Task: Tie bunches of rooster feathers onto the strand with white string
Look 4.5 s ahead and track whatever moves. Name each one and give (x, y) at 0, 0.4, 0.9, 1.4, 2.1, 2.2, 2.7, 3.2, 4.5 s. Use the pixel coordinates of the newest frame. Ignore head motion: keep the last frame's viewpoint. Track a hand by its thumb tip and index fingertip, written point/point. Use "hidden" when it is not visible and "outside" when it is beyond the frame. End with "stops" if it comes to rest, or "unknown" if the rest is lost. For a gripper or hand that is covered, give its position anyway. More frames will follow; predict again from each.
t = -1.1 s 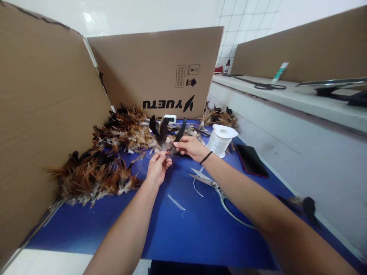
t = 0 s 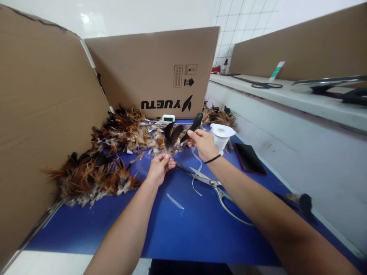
bunch of dark feathers: (171, 139) (174, 140) (179, 141) (182, 141) (183, 142) (183, 142) (177, 138) (166, 132) (173, 136)
dark glossy feather: (196, 125) (198, 123) (192, 125) (178, 127) (175, 130) (175, 130) hidden hidden hidden
left hand: (172, 154)/(170, 158) (171, 151)/(169, 155) (175, 153)/(175, 159) (177, 155)/(176, 161) (179, 157)/(177, 163) (178, 157)/(177, 162) (175, 156)/(175, 158) (170, 152)/(169, 154) (174, 155)/(174, 158)
right hand: (187, 131)/(192, 137) (190, 132)/(195, 137) (188, 138)/(189, 139) (182, 145)/(187, 145) (181, 149)/(183, 151) (181, 147)/(183, 149) (187, 134)/(189, 138) (181, 162)/(179, 162) (184, 146)/(181, 148)

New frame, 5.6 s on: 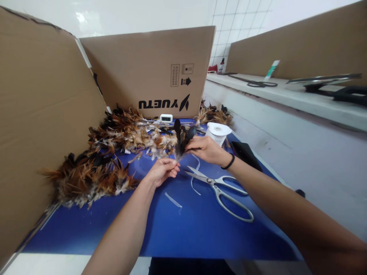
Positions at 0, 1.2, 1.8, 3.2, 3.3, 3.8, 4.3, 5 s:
bunch of dark feathers: (181, 141) (182, 140) (182, 141) (154, 128) (152, 128) (143, 131) (147, 131) (147, 130)
silver scissors: (211, 181) (211, 181) (211, 181) (211, 180) (210, 178) (210, 166) stops
left hand: (179, 163)/(179, 165) (178, 163)/(179, 166) (179, 163)/(179, 166) (161, 148)/(158, 151) (159, 148)/(156, 150) (152, 147)/(152, 151) stops
right hand: (186, 151)/(184, 156) (185, 153)/(182, 156) (185, 154)/(182, 157) (207, 183)/(202, 176) (208, 179)/(201, 174) (185, 150)/(184, 150) (166, 133)/(168, 131) (169, 125)/(168, 125)

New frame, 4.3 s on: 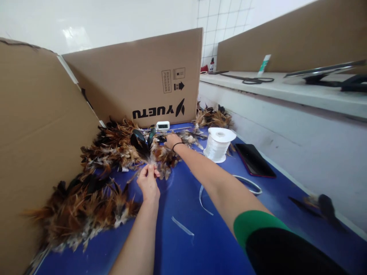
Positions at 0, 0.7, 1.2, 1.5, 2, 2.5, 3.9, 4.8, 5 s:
bunch of dark feathers: (143, 147) (144, 145) (145, 147) (151, 146) (164, 146) (168, 147) stops
slender dark feather: (162, 139) (165, 134) (168, 135) (175, 154) (178, 155) (178, 155) hidden hidden hidden
left hand: (154, 163)/(154, 166) (154, 163)/(154, 165) (155, 163)/(156, 166) (162, 165)/(162, 167) (170, 168)/(170, 171) (173, 169)/(172, 172) (175, 170)/(174, 172) (169, 168)/(170, 172) (169, 168)/(171, 171)
right hand: (165, 142)/(167, 140) (167, 135)/(166, 136) (170, 137)/(172, 137) (178, 153)/(177, 152) (180, 156)/(177, 155) (181, 156)/(178, 155) (176, 161)/(176, 160) (166, 170)/(171, 174) (166, 169)/(172, 173)

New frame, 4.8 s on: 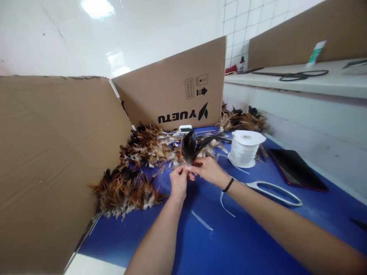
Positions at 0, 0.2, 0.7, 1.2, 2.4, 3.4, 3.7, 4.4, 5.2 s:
bunch of dark feathers: (190, 148) (192, 148) (195, 149) (194, 151) (195, 150) (171, 145) (172, 145) (172, 144) (185, 146)
long black feather: hidden hidden hidden hidden hidden (192, 139) (188, 139) (203, 116) (214, 128)
left hand: (190, 165)/(191, 170) (190, 165)/(192, 169) (192, 166)/(193, 169) (194, 167)/(195, 173) (193, 169)/(194, 175) (180, 161)/(181, 165) (180, 161)/(181, 165) (180, 161)/(182, 165) (186, 163)/(185, 168)
right hand: (188, 167)/(192, 171) (187, 166)/(193, 170) (189, 167)/(193, 171) (189, 167)/(192, 171) (192, 169)/(198, 172) (198, 140)/(196, 140) (190, 139)/(192, 136) (197, 126)/(202, 130) (207, 138)/(208, 139)

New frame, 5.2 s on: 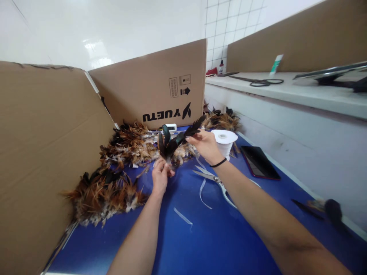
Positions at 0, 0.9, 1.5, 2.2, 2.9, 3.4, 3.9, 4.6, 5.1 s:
bunch of dark feathers: (168, 146) (184, 155) (171, 148) (169, 146) (172, 148) (174, 150) (179, 152) (183, 148) (185, 150)
long black feather: (194, 128) (192, 133) (195, 131) (198, 145) (188, 142) (188, 140) (189, 140) hidden hidden
left hand: (169, 162)/(169, 167) (176, 168)/(177, 177) (168, 166)/(170, 170) (166, 165)/(169, 170) (167, 166)/(171, 169) (168, 167)/(172, 169) (170, 167)/(173, 169) (181, 170)/(181, 176) (187, 175)/(186, 181)
right hand: (188, 138)/(189, 139) (185, 144)/(184, 141) (184, 144)/(184, 144) (181, 154)/(179, 150) (180, 150)/(179, 154) (182, 150)/(183, 155) (180, 152)/(182, 152) (183, 169)/(185, 170) (186, 174)/(187, 179)

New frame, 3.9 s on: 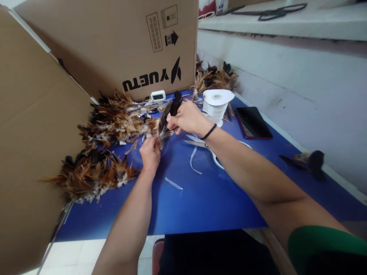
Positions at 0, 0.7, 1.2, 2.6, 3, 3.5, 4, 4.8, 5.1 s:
bunch of dark feathers: (165, 122) (169, 117) (172, 119) (172, 123) (171, 124) (172, 124) (171, 124) (155, 117) (160, 117)
left hand: (157, 140)/(161, 142) (168, 141)/(169, 148) (175, 145)/(175, 152) (174, 148)/(174, 155) (174, 149)/(174, 155) (174, 148)/(174, 155) (174, 148)/(174, 153) (164, 141)/(165, 145) (167, 141)/(168, 145)
right hand: (165, 121)/(167, 121) (170, 140)/(172, 141) (174, 145)/(176, 150) (172, 148)/(176, 154) (174, 147)/(177, 154) (173, 146)/(178, 155) (174, 146)/(177, 154) (216, 150)/(214, 147) (195, 158)/(191, 158)

